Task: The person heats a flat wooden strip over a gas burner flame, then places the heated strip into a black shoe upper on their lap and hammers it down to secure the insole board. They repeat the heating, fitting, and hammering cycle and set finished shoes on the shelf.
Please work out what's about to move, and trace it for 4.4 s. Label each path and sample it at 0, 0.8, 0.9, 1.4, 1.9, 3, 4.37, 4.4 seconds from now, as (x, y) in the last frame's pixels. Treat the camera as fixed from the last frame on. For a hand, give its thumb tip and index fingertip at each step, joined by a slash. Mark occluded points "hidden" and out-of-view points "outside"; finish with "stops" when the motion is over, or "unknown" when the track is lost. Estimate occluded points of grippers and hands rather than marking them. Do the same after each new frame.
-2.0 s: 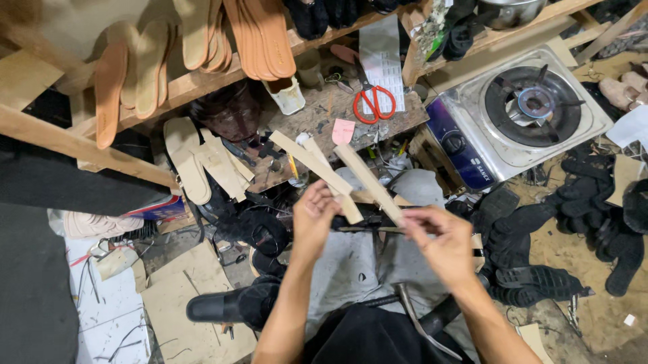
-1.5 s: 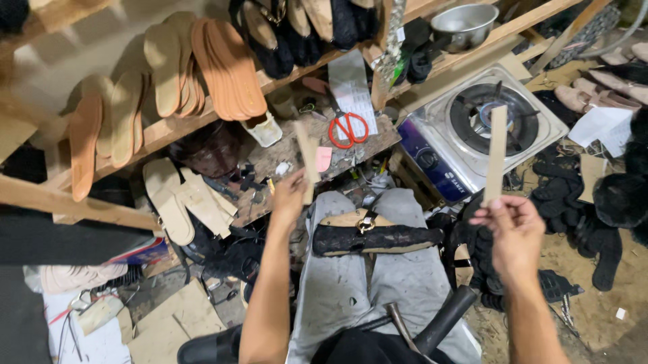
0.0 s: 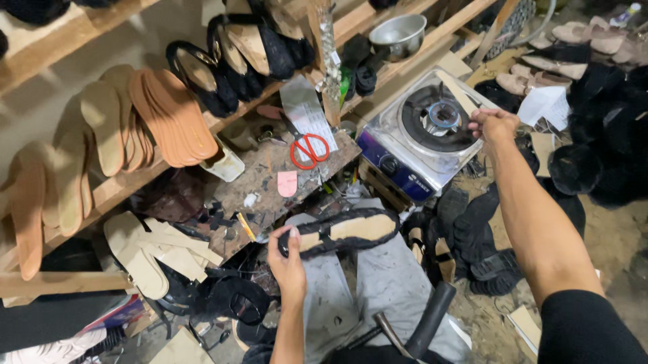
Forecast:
flat beige strip: (458, 94) (459, 102) (453, 103) (348, 218) (346, 225) (351, 224) (346, 227) (345, 226)
black-handled metal hammer: (423, 329) (423, 329) (423, 329) (423, 329) (423, 329) (388, 256) (437, 286) (403, 275)
left hand: (295, 234)/(294, 229) (296, 228)/(296, 226) (296, 230)/(296, 223) (289, 226)/(298, 217) (301, 228)/(298, 219) (308, 227)/(300, 219) (286, 229)/(299, 218) (285, 228)/(299, 217)
right hand: (474, 109)/(477, 108) (474, 114)/(476, 114) (468, 118)/(470, 117) (394, 215)/(394, 212) (386, 216)/(386, 214) (373, 258)/(377, 255) (390, 279)/(390, 263) (368, 275)/(372, 258)

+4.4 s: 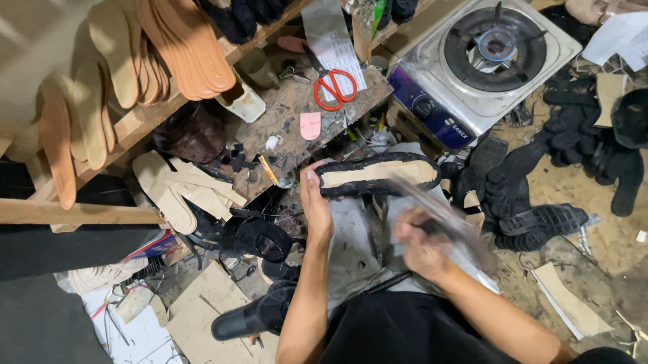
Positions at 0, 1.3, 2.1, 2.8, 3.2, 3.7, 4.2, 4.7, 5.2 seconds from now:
black buckled shoe: (377, 175) (378, 181) (371, 179) outside outside stops
black buckled shoe: hidden hidden hidden outside outside outside outside (372, 174) (374, 174)
black-handled metal hammer: (443, 224) (457, 209) (424, 286) stops
left hand: (307, 174)/(322, 163) (308, 177)/(324, 167) (333, 208)/(330, 191) outside (341, 174)/(342, 163) (332, 195)/(336, 187) (331, 196)/(336, 190) (369, 170)/(363, 147) (366, 169)/(359, 144)
right hand: (394, 224)/(398, 207) (438, 219)/(441, 206) (437, 226)/(438, 233) (416, 246)/(420, 247) (463, 144)/(457, 155) outside outside (420, 196)/(389, 207) (402, 219)/(409, 225)

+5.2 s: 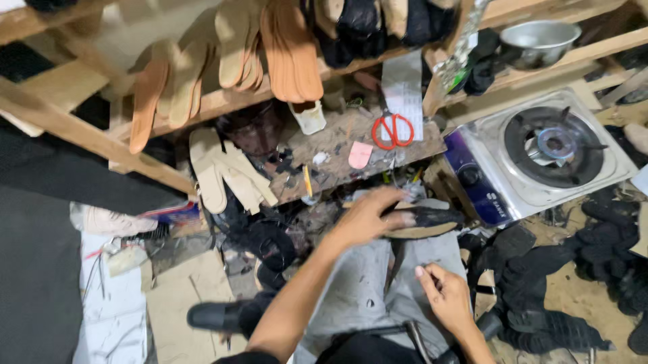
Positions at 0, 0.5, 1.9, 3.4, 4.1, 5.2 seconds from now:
black buckled shoe: (410, 218) (395, 217) (395, 217) (389, 229) (391, 228) (409, 218)
flat beige strip: hidden (234, 174) (385, 262) (578, 125) (579, 126) (430, 216)
bunch of beige strips: (248, 174) (246, 170) (317, 220) (260, 187) stops
left hand: (403, 212)/(403, 186) (259, 178)/(231, 167) (307, 217)/(309, 209) (359, 246)/(347, 224) (360, 244)/(349, 225) (353, 202)/(358, 196)
right hand: (418, 270)/(423, 280) (420, 266)/(421, 273) (432, 258)/(427, 248) (593, 147)/(600, 147) (595, 147)/(601, 148) (483, 225)/(481, 221)

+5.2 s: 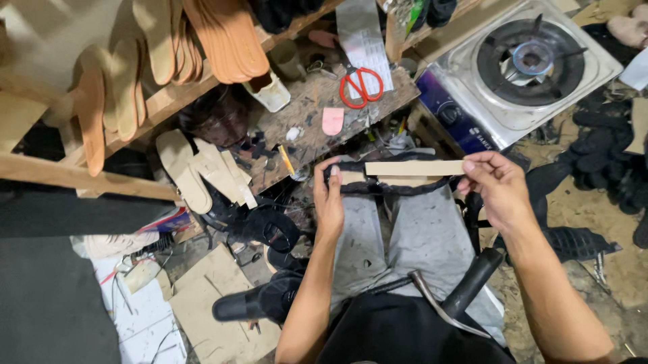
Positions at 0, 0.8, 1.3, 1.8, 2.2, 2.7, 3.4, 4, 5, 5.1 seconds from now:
flat beige strip: (415, 168) (391, 175) (387, 175) (392, 174) (388, 176) (391, 176) (392, 174) (405, 174) (386, 177) (387, 178)
black-handled metal hammer: (465, 290) (465, 290) (458, 301) (552, 249) (475, 216) (493, 227) (509, 252) (401, 199) (465, 209) (482, 214)
left hand: (334, 172)/(339, 164) (350, 175)/(338, 163) (345, 175)/(333, 163) (350, 173)/(338, 161) (348, 174)/(336, 163) (348, 173)/(337, 163) (325, 168)/(341, 161) stops
right hand: (469, 165)/(466, 161) (436, 170)/(436, 166) (482, 294)/(460, 272) (476, 250)/(472, 240) (435, 217)/(442, 208) (470, 217)/(457, 239) (470, 264)/(471, 238) (391, 214)/(397, 204) (454, 223)/(455, 233) (458, 224)/(459, 229)

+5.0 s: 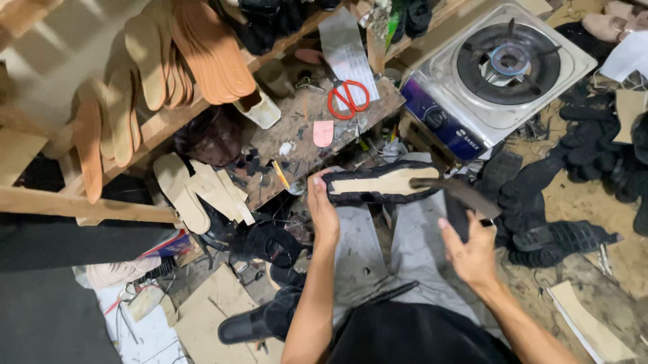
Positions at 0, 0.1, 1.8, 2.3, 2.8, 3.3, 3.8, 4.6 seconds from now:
black buckled shoe: (381, 184) (383, 185) outside outside outside outside hidden hidden
black buckled shoe: hidden hidden outside outside outside (410, 143) (403, 180) (380, 199)
black-handled metal hammer: (458, 209) (474, 212) hidden hidden hidden hidden (466, 295) (466, 295)
left hand: (316, 180)/(332, 173) (316, 180)/(332, 173) (402, 243)/(403, 227) unknown
right hand: (448, 224)/(451, 234) (452, 224)/(454, 230) (477, 10)/outside outside outside (446, 187)/(420, 182) (430, 224)/(421, 232) (414, 237)/(411, 241)

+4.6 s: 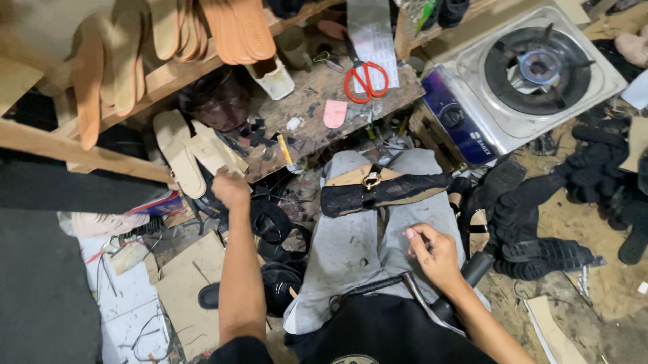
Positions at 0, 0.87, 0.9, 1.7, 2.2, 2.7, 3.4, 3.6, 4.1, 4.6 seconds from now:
black buckled shoe: (383, 190) (377, 187) (377, 184) (380, 174) (380, 173) (390, 170) (383, 169) (383, 170) (388, 171) (393, 170)
flat beige strip: (215, 157) (541, 66) (547, 61) (566, 54) (558, 51) (435, 127) (391, 169) (392, 169) (393, 170) (399, 169)
black-handled metal hammer: (454, 295) (454, 295) (454, 295) (454, 295) (454, 295) (454, 295) (454, 295) (454, 295) (453, 300) (488, 243)
left hand: (236, 166)/(226, 162) (340, 193)/(331, 176) (339, 186)/(330, 171) (342, 160)/(337, 148) (342, 163)/(338, 151) (327, 160)/(340, 154) (346, 165)/(342, 156) (350, 167)/(341, 156) (349, 164)/(341, 156) (353, 164)/(346, 155)
right hand: (411, 233)/(407, 236) (557, 104)/(558, 103) (565, 94)/(567, 94) (578, 69)/(584, 68) (576, 73)/(582, 73) (487, 140)/(488, 138) (435, 164)/(436, 163) (434, 165)/(436, 164) (478, 290)/(464, 264) (453, 251)/(461, 240)

